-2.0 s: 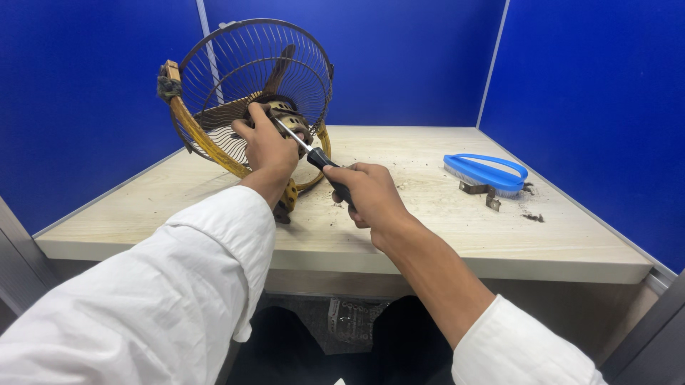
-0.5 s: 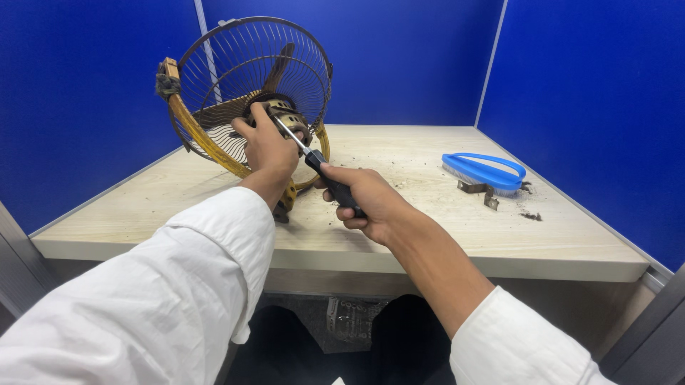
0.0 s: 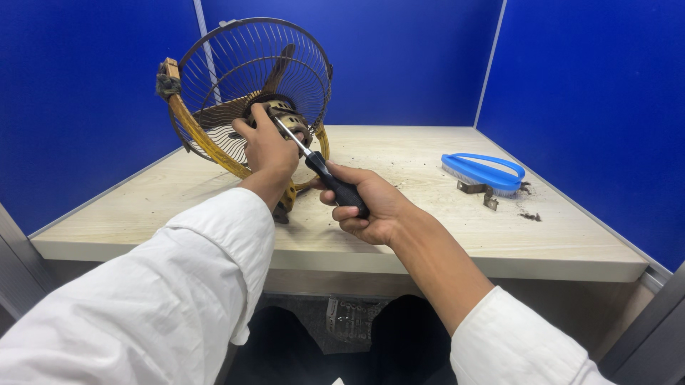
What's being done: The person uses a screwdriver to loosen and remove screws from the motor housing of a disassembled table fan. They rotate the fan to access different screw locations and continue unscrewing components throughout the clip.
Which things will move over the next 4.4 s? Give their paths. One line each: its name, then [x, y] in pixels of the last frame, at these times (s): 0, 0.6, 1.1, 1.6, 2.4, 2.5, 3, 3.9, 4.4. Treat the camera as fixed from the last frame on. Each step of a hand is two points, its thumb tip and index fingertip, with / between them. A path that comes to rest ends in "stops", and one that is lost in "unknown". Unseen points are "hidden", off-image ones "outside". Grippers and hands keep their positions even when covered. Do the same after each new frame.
table fan with wire cage and yellow frame: [263, 110] [264, 111] [261, 112] [265, 116] [265, 130] [269, 130] [285, 131] [300, 127] [293, 118]
black-handled screwdriver: [319, 165] [322, 169] [339, 167] [406, 178] [407, 188] [408, 188] [406, 189] [420, 193] [420, 193]
left hand: [302, 139]/[264, 110] [302, 141]/[264, 109] [299, 138]/[262, 109] [289, 124]/[260, 109] [268, 123]/[279, 131] [270, 124]/[279, 134] [290, 123]/[292, 134] [290, 103]/[311, 131] [257, 95]/[293, 124]
right hand: [330, 163]/[315, 184] [335, 168]/[320, 189] [342, 179]/[344, 199] [408, 185]/[424, 180] [410, 203]/[417, 195] [411, 203]/[418, 196] [407, 202]/[423, 191] [326, 149]/[338, 132] [321, 123]/[333, 128]

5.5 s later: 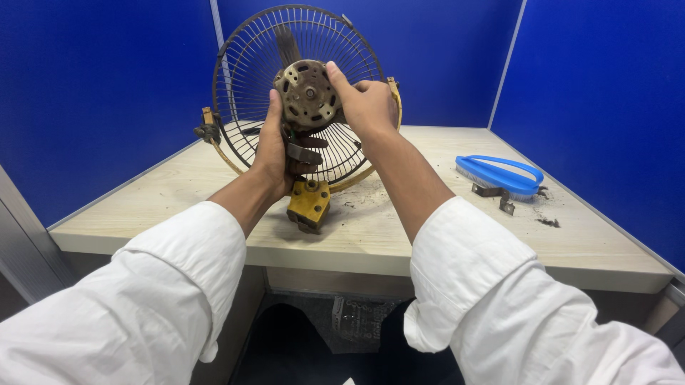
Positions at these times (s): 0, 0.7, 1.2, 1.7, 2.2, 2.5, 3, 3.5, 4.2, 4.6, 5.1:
left hand: [268, 92]/[320, 124] [269, 94]/[314, 110] [268, 94]/[319, 111] [274, 93]/[322, 117] [274, 93]/[321, 112] [271, 95]/[315, 105] [271, 95]/[315, 105] [281, 95]/[316, 110] [280, 99]/[298, 119] [290, 99]/[301, 118] [293, 100]/[307, 122]
right hand: [329, 69]/[340, 105] [314, 174]/[308, 173] [317, 178]/[302, 169] [329, 150]/[320, 153] [330, 161]/[321, 149] [317, 157]/[315, 149] [311, 166]/[319, 148] [306, 171]/[316, 149] [306, 175]/[319, 168] [310, 174]/[322, 171] [312, 176]/[325, 173]

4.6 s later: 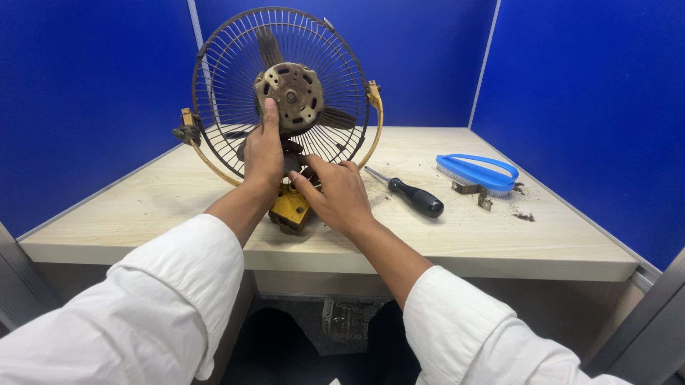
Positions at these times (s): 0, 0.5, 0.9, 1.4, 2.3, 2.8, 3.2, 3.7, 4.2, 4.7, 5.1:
table fan with wire cage and yellow frame: [287, 111] [289, 111] [277, 110] [283, 110] [295, 113] [283, 111] [286, 110] [302, 110] [327, 110] [327, 112] [317, 127]
left hand: [269, 99]/[282, 118] [272, 100]/[288, 123] [266, 104]/[277, 125] [286, 106]/[287, 127] [302, 114]/[310, 129] [291, 110]/[294, 120] [298, 113]/[289, 128] [315, 121]/[294, 141] [284, 156]/[273, 134] [278, 158]/[247, 152] [280, 157]/[269, 179]
right hand: [292, 175]/[304, 171] [294, 177]/[307, 173] [293, 178]/[301, 167] [304, 174]/[311, 165] [310, 176]/[318, 163] [315, 177]/[320, 174] [333, 167]/[339, 156] [321, 184]/[328, 187] [314, 188]/[317, 195] [315, 194]/[317, 193] [348, 167]/[350, 170]

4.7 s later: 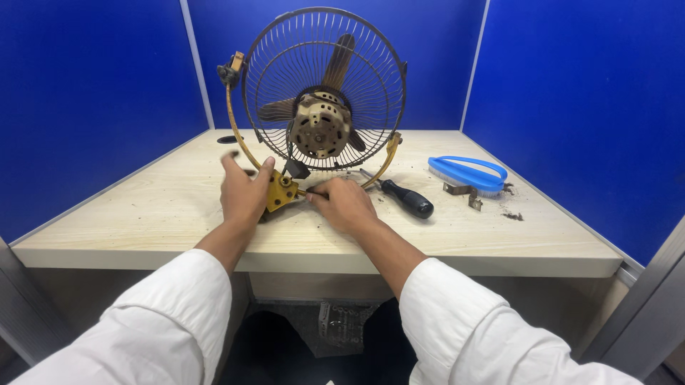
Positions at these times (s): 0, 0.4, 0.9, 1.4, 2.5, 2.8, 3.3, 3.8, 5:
table fan with wire cage and yellow frame: [319, 115] [310, 131] [306, 133] [310, 135] [309, 132] [308, 131] stops
black-handled screwdriver: [393, 189] [393, 189] [390, 188] [392, 192] [333, 179] [321, 160] [294, 131] [283, 124] [290, 132]
left hand: [271, 161]/[240, 156] [273, 160]/[263, 182] [268, 172]/[268, 178] [291, 198]/[273, 176] [293, 195]/[279, 182] [293, 194]/[282, 181] [298, 188]/[286, 181] stops
right hand: [309, 197]/[311, 196] [340, 170]/[343, 173] [389, 204]/[402, 201] [394, 200]/[399, 189] [353, 184]/[351, 168] [338, 164]/[339, 147] [296, 104]/[315, 66] [288, 75]/[297, 80] [294, 95]/[304, 98]

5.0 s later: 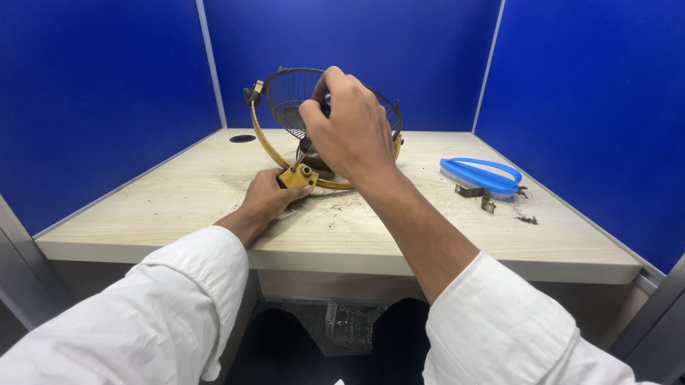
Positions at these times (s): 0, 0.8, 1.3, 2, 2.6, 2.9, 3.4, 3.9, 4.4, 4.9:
black-handled screwdriver: [309, 138] [312, 137] [314, 137] [327, 140] [329, 138] [329, 139] [327, 141] [321, 135] [321, 137] [320, 131]
right hand: [311, 100]/[321, 103] [314, 106]/[334, 101] [318, 97]/[336, 99] [324, 109]/[370, 124] [339, 96]/[371, 100] [332, 104]/[361, 104] [331, 107]/[368, 117] [328, 99]/[360, 99] [322, 110]/[348, 100] [318, 86]/[345, 86]

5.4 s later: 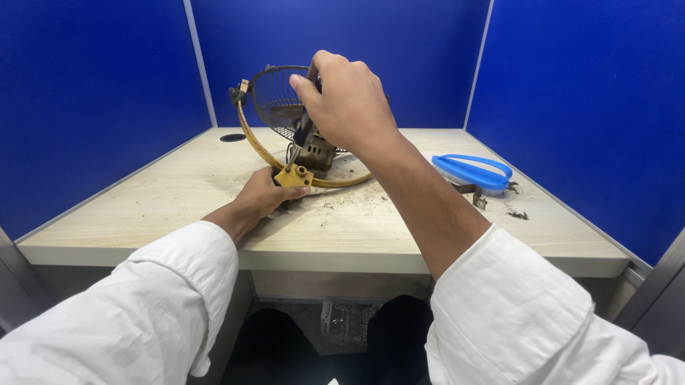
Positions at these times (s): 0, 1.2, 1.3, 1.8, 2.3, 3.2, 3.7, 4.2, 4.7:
black-handled screwdriver: [303, 133] [309, 136] [311, 136] [308, 134] [316, 137] [317, 135] [321, 137] [312, 133] [312, 141]
right hand: [293, 80]/[317, 84] [306, 104]/[332, 98] [309, 106]/[333, 99] [299, 109]/[322, 99] [308, 89]/[345, 110] [303, 77]/[323, 85] [316, 88]/[352, 106] [309, 124]/[324, 105] [314, 123]/[330, 106]

